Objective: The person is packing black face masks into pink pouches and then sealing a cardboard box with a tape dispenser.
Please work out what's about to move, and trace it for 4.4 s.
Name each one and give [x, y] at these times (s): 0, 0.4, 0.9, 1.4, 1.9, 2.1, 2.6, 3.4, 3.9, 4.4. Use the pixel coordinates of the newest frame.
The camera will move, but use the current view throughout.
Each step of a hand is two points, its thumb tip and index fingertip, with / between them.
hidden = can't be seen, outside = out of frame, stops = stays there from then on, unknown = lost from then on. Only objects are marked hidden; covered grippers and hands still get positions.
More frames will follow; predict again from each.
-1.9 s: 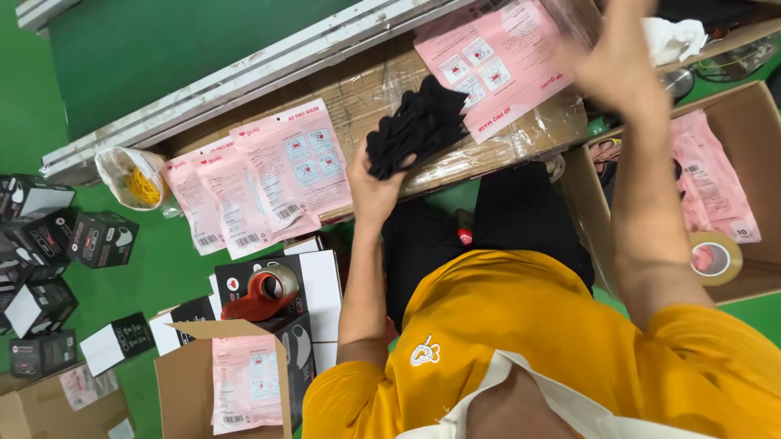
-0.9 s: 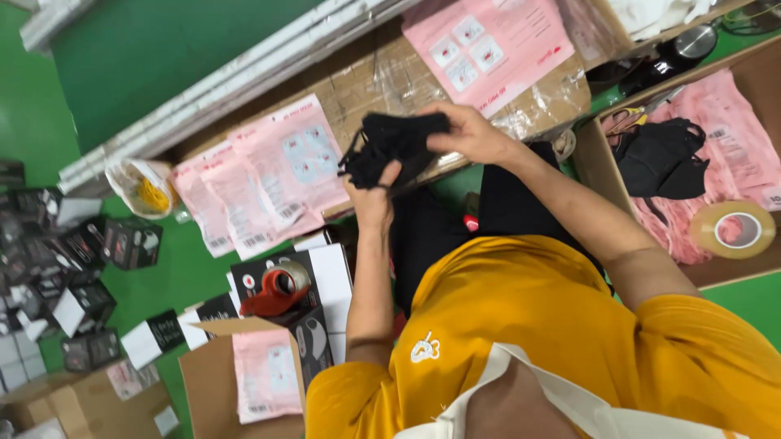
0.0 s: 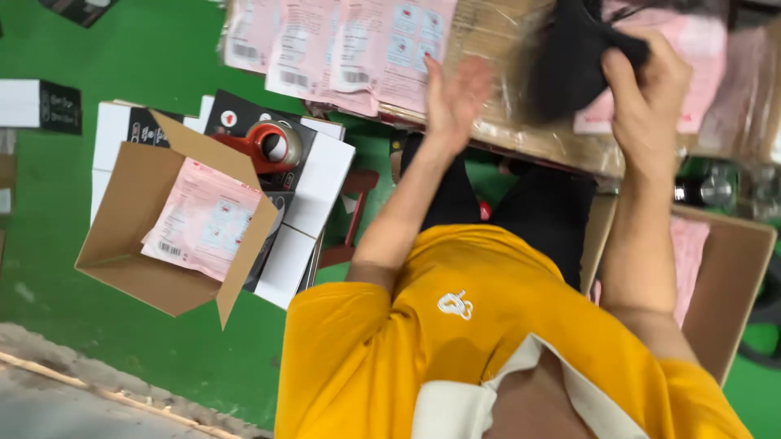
stack of black face masks: [580, 59] [533, 80] [535, 96] [725, 149] [681, 158] [683, 141] [661, 89] hidden hidden hidden
pink mask pouch: [677, 73] [677, 73] [677, 73] [677, 73] [662, 63] [652, 57] [774, 21] [686, 98] [649, 102] [582, 87]
left hand: [429, 62]/[480, 56] [467, 102]/[506, 68] [517, 121]/[529, 74] [649, 97]/[651, 87] [612, 117]/[618, 113] [639, 120]/[637, 111] [669, 95]/[699, 5] [622, 111]/[626, 87] [626, 99]/[620, 89] [578, 71]/[572, 68]
right hand: [605, 50]/[609, 40] [576, 72]/[582, 63] [514, 117]/[554, 49] [682, 148]/[710, 139] [644, 171]/[685, 151] [652, 146]/[680, 132] [661, 104]/[705, 75] [644, 136]/[653, 108] [640, 111]/[659, 120] [602, 98]/[627, 91]

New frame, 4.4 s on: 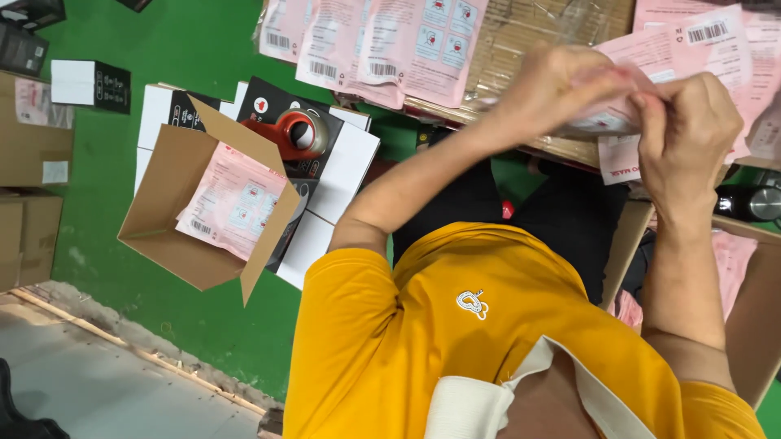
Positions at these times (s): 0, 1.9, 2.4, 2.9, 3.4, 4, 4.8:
pink mask pouch: [616, 100] [417, 17] stops
stack of black face masks: hidden outside [552, 61] [551, 82] [541, 99] [699, 100] [580, 76]
left hand: [614, 79]/[606, 75] outside [543, 108]/outside [543, 126]/[514, 11] [539, 119]/[532, 25] [522, 130]/[522, 5] [480, 53]/[538, 49]
right hand: [637, 106]/[665, 100] outside [548, 112]/[597, 6] [549, 101]/[581, 46] [537, 97]/[549, 66] [712, 43]/[738, 15] [639, 35]/[644, 21]

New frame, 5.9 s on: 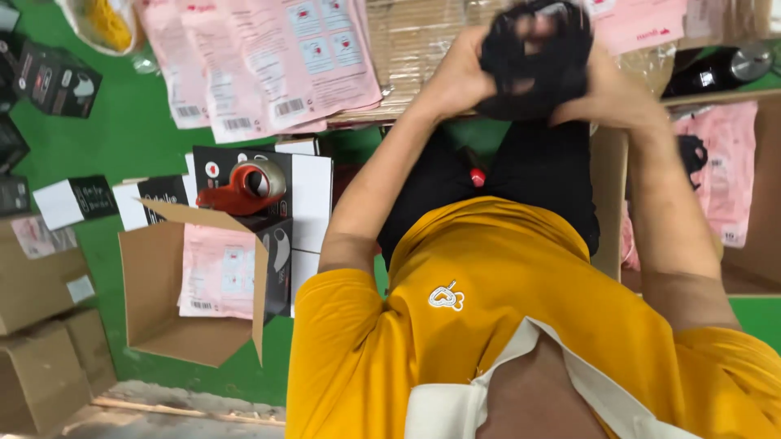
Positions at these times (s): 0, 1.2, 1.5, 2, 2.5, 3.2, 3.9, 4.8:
stack of black face masks: [537, 59] [731, 102] [721, 94] outside outside hidden hidden hidden
pink mask pouch: [635, 22] [594, 10] [607, 7] [532, 43] outside [501, 75] [479, 73] outside
left hand: [523, 95]/[525, 65] [624, 43]/[629, 25] [615, 46]/[626, 33] [641, 21]/outside [628, 13]/outside [525, 48]/[509, 10] [486, 58]/[479, 40] outside
right hand: [548, 108]/[572, 19] [679, 114]/[710, 94] [670, 111]/[716, 79] [642, 37]/outside [646, 30]/[650, 17] [562, 41]/[552, 27] [511, 33]/[527, 33] outside

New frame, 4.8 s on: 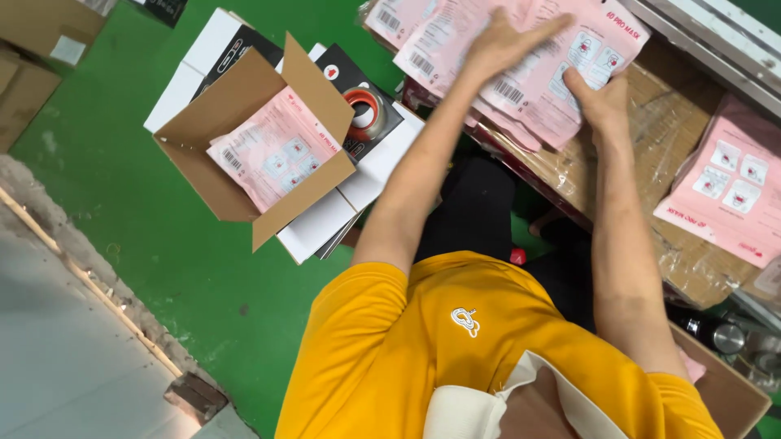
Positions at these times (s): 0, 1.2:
pink mask pouch: [571, 71] [468, 111]
stack of filled pink pouches: [519, 104] [451, 126]
left hand: [564, 34]/[510, 4] [392, 185]/[333, 153]
right hand: [568, 76]/[588, 58] [472, 120]/[472, 76]

